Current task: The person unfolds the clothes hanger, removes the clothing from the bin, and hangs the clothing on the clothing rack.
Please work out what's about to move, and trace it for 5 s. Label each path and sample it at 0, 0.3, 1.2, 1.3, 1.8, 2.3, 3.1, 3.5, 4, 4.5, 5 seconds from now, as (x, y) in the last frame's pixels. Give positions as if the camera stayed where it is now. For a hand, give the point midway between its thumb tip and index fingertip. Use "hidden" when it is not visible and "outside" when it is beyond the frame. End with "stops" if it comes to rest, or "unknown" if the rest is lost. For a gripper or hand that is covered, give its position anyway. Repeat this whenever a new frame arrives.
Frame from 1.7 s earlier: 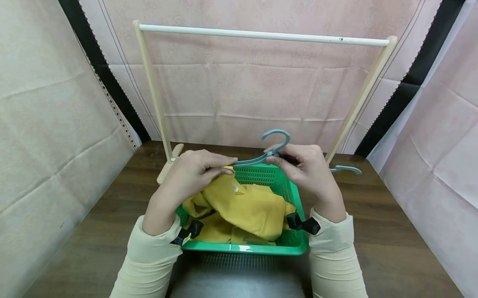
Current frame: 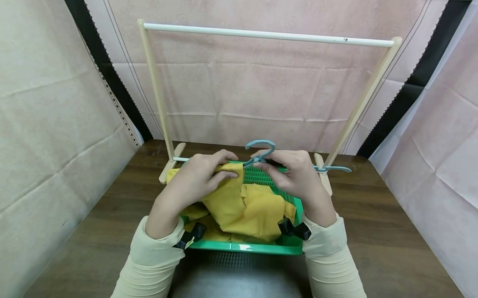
light blue folding clothes hanger: (259, 160) (251, 164) (248, 158) (245, 157) (242, 157) (231, 147) (220, 143) (212, 138) (201, 138) (200, 146) (202, 150)
yellow printed T-shirt: (235, 207) (236, 207) (233, 205) (233, 205) (229, 205) (226, 203) (222, 199) (220, 199) (220, 194) stops
left hand: (237, 171) (240, 173) (239, 166) (239, 166) (236, 164) (227, 155) (217, 152) (208, 147) (198, 147) (196, 154) (198, 160)
right hand: (253, 164) (247, 167) (256, 166) (253, 166) (257, 169) (258, 166) (238, 200) (251, 195) (286, 183) (309, 172) (310, 174)

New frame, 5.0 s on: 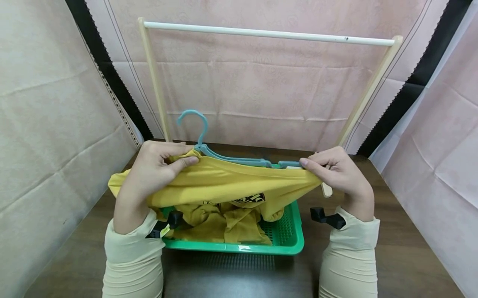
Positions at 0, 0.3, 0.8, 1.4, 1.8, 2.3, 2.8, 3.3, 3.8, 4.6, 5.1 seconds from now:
light blue folding clothes hanger: (202, 149) (211, 156) (216, 149) (211, 144) (216, 144) (235, 151) (243, 158) (240, 153) (251, 149) (257, 154) (256, 155)
yellow printed T-shirt: (224, 195) (223, 197) (223, 198) (225, 197) (227, 198) (231, 198) (237, 201) (234, 199) (239, 198) (242, 201) (242, 202)
left hand: (198, 159) (205, 164) (209, 156) (206, 152) (213, 154) (230, 159) (238, 166) (228, 159) (207, 167) (224, 173) (223, 172)
right hand: (311, 173) (305, 171) (283, 163) (293, 162) (291, 160) (270, 163) (259, 167) (278, 171) (288, 168) (271, 169) (271, 169)

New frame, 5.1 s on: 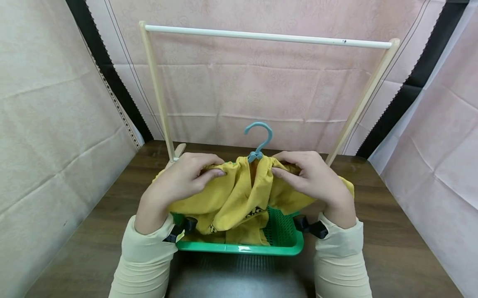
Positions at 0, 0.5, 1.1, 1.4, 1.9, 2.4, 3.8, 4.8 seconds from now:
light blue folding clothes hanger: (255, 156) (247, 151) (247, 155) (245, 155) (245, 154) (250, 145) (282, 94) (274, 59)
yellow printed T-shirt: (242, 202) (239, 199) (239, 201) (239, 201) (239, 200) (240, 195) (249, 166) (256, 147)
left hand: (223, 173) (215, 169) (223, 171) (222, 172) (220, 170) (218, 157) (208, 159) (210, 163)
right hand: (271, 170) (289, 169) (275, 172) (279, 174) (288, 173) (291, 164) (314, 120) (310, 77)

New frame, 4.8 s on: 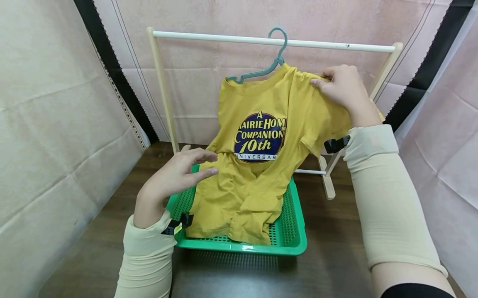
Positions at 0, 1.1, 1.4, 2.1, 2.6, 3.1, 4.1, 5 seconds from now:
right hand: (314, 80) (310, 86) (311, 90) (311, 90) (311, 89) (303, 94) (273, 176) (275, 177)

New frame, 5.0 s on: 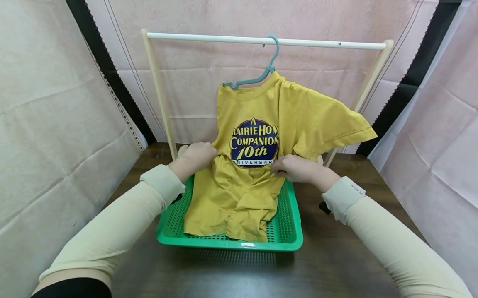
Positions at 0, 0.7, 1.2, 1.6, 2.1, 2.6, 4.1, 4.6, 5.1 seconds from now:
yellow printed T-shirt: (254, 154) (255, 149) (255, 142) (253, 146) (251, 149) (251, 149) (261, 134) (261, 122) (262, 125)
left hand: (205, 163) (201, 145) (191, 130) (189, 136) (206, 153) (207, 169) (202, 131) (201, 117) (204, 129)
right hand: (271, 175) (284, 155) (292, 144) (289, 149) (271, 156) (262, 170) (282, 133) (287, 109) (281, 120)

